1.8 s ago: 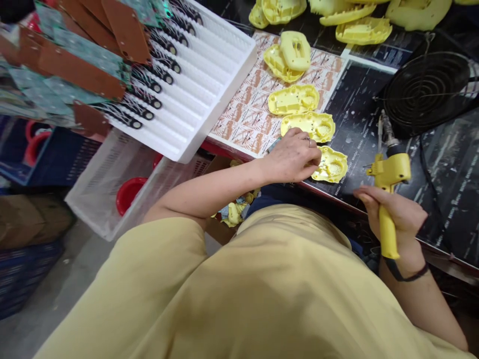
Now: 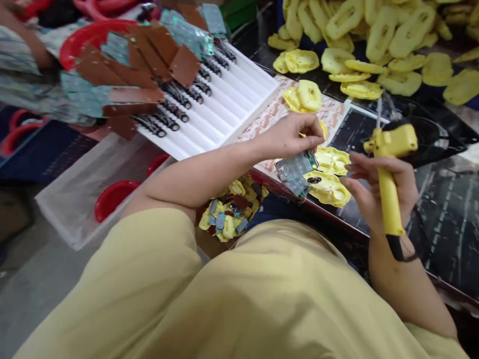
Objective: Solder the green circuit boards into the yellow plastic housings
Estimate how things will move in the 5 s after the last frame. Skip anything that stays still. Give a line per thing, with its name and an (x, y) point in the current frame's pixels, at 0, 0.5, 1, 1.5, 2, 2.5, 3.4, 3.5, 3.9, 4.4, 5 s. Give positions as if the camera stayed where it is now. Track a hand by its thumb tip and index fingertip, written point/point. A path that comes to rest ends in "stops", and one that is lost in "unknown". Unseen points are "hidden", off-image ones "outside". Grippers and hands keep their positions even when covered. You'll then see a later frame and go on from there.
yellow soldering gun: (387, 160) (399, 151) (378, 145) (379, 165) (403, 215) (390, 210) (401, 214) (391, 212) (415, 216) (401, 219) (388, 220)
green circuit board: (297, 165) (320, 173) (308, 152) (302, 142) (305, 144) stops
left hand: (326, 137)/(311, 137) (353, 174)/(340, 170) (327, 156)/(331, 159) (329, 162)/(333, 165) (327, 163)/(329, 167) (327, 163)/(329, 168) (326, 163)/(328, 167) (327, 163)/(328, 167) (327, 162)/(328, 166) (329, 162)/(329, 167) (326, 167)/(328, 171)
right hand: (341, 188)/(365, 173) (350, 162)/(379, 150) (347, 158)/(353, 149) (350, 178)/(354, 172) (389, 210)/(414, 194) (375, 207)/(383, 210) (378, 209)/(386, 210) (373, 209)/(382, 211) (385, 214)/(400, 214) (382, 214)/(392, 214) (372, 215)/(382, 218)

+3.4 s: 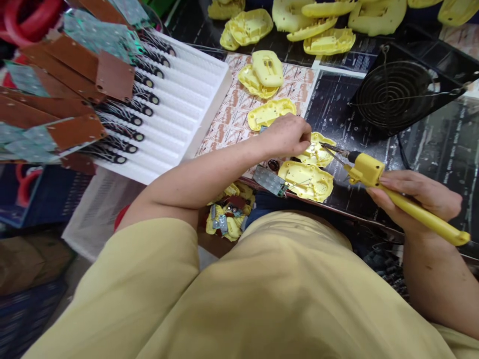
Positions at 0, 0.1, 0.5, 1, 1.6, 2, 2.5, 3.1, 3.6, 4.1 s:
yellow soldering gun: (383, 185) (373, 185) (399, 185) (384, 191) (369, 196) (365, 196) (369, 195) (375, 194) (373, 172) (347, 147)
yellow plastic housing: (272, 114) (272, 114) (272, 114) (272, 114) (272, 114) (272, 114) (272, 114) (272, 114) (283, 111) (311, 116)
green circuit board: (264, 130) (262, 131) (265, 129) (264, 130) (264, 131) (262, 133) (264, 132) (263, 132) (274, 143) (274, 143)
left hand: (299, 144)/(303, 147) (299, 144)/(303, 147) (299, 143)/(303, 147) (301, 142)/(304, 147) (300, 149)/(304, 152) (300, 148)/(304, 151) (299, 149)/(304, 152) (298, 149)/(303, 151) (281, 127)/(286, 118) (292, 115)/(299, 108)
right hand: (358, 185)/(367, 185) (353, 187)/(363, 186) (366, 189)/(382, 186) (363, 190)/(373, 188) (353, 193)/(361, 196) (350, 193)/(361, 200) (351, 192)/(362, 200) (356, 191)/(367, 196) (346, 184)/(347, 172) (327, 163)/(328, 156)

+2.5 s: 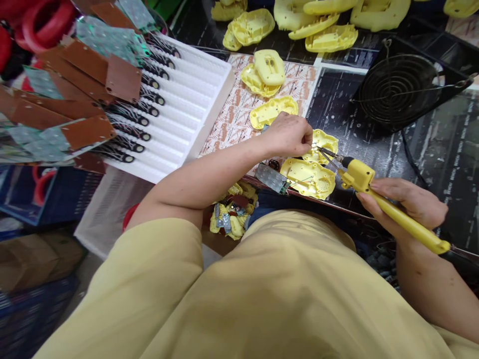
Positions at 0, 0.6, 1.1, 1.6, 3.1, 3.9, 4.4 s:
yellow soldering gun: (373, 191) (379, 191) (378, 168) (350, 143) (356, 135) (367, 146) (388, 154)
yellow plastic housing: (274, 111) (274, 111) (285, 109) (311, 114) (294, 116) stops
green circuit board: (266, 129) (266, 129) (281, 136) stops
green circuit board: hidden hidden hidden hidden (316, 145) (314, 146) (239, 131)
left hand: (302, 146)/(307, 149) (301, 147)/(306, 149) (284, 124)/(289, 116) (295, 112)/(302, 105) (295, 149)/(307, 152) (299, 126)/(307, 127) (276, 73)/(273, 83)
right hand: (354, 189)/(366, 196) (359, 188)/(371, 193) (350, 181)/(350, 168) (331, 160)/(332, 152) (307, 170)/(331, 150) (315, 168)/(332, 155) (336, 173)/(343, 167)

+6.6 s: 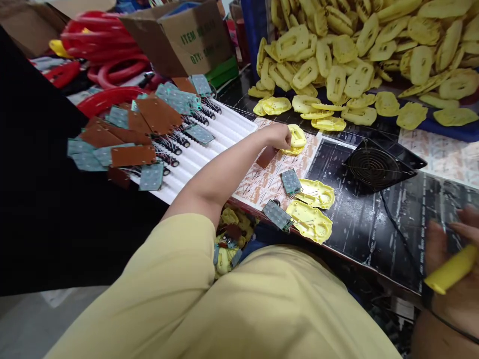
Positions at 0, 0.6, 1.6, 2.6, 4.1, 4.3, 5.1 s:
yellow soldering gun: (458, 267) (390, 210) (359, 182) (333, 155) (388, 227) (374, 226) (375, 226)
yellow plastic housing: (292, 147) (295, 134) (309, 166) (321, 185) stops
yellow plastic housing: (296, 135) (300, 124) (311, 146) (309, 148) (276, 130) stops
green circuit board: (266, 157) hidden (273, 171) hidden (288, 195) stops
left hand: (284, 150)/(288, 149) (283, 143)/(286, 147) (295, 157)/(300, 158) (302, 137)/(299, 135) (307, 183)/(312, 185) stops
right hand: (417, 226)/(440, 223) (358, 215)/(361, 208) (339, 195)/(335, 189) (314, 170)/(318, 160) (374, 228)/(392, 204) (362, 227)/(371, 211) (362, 223)/(368, 227)

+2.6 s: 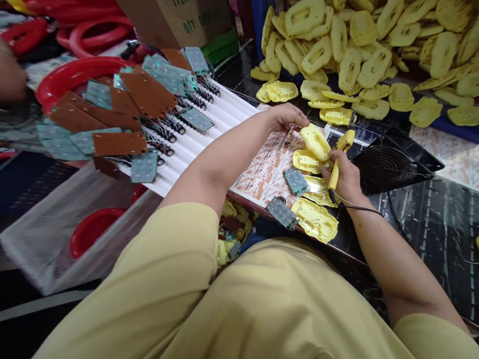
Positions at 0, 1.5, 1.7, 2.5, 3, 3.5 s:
yellow soldering gun: (341, 152) (399, 232) (381, 228) (381, 227) (381, 222) (374, 214)
yellow plastic housing: (316, 143) (281, 121) stops
left hand: (309, 130)/(306, 127) (312, 180)/(316, 182) (312, 179)/(316, 181) stops
right hand: (319, 166)/(324, 156) (383, 232)/(406, 209) (368, 228)/(380, 213) (368, 224)/(373, 228) (366, 221)/(374, 215) (358, 214)/(367, 213)

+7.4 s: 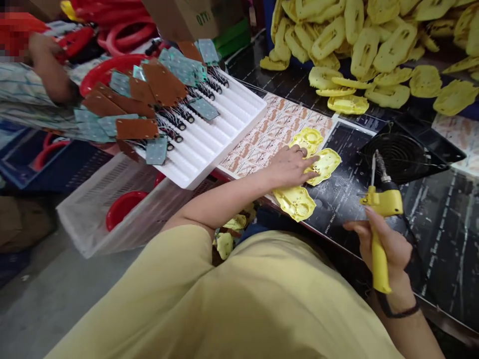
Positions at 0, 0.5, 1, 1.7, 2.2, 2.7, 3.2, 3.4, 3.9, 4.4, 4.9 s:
yellow soldering gun: (380, 217) (325, 198) (375, 219) (363, 220) (347, 204) (361, 202) (359, 204) (354, 201) (356, 191) (369, 208) (382, 202)
yellow plastic housing: (296, 201) (292, 197) (335, 217) (333, 216) (317, 205) (318, 204) (317, 204) (316, 203) (302, 205) (302, 205) (321, 203)
yellow plastic housing: (323, 166) (319, 166) (319, 176) (320, 176) (289, 177) (289, 177) (289, 177) (289, 177) (289, 177) (289, 177) hidden
yellow plastic housing: (307, 141) (315, 139) (317, 140) (324, 147) (301, 151) (295, 150) stops
green circuit board: (204, 109) (204, 109) (204, 109) (204, 109) (204, 109) (204, 109) (202, 108) (197, 83) (318, 204) (325, 212) (284, 203)
left hand: (317, 169)/(315, 155) (300, 147)/(314, 141) (306, 180)/(311, 176) (322, 165)/(327, 149) (299, 154)/(305, 137) (209, 107)/(194, 96) (206, 95)/(193, 101) (192, 71)/(194, 84) (308, 181)/(306, 170) (324, 180)/(329, 179) (331, 194)/(321, 191)
right hand: (353, 221)/(355, 206) (293, 213)/(305, 203) (359, 229)/(347, 221) (336, 227)/(339, 219) (321, 216)/(327, 198) (336, 209)/(340, 194) (332, 210)/(333, 199) (329, 209)/(328, 201) (319, 195)/(333, 199) (328, 206)/(335, 213) (329, 216)/(344, 204)

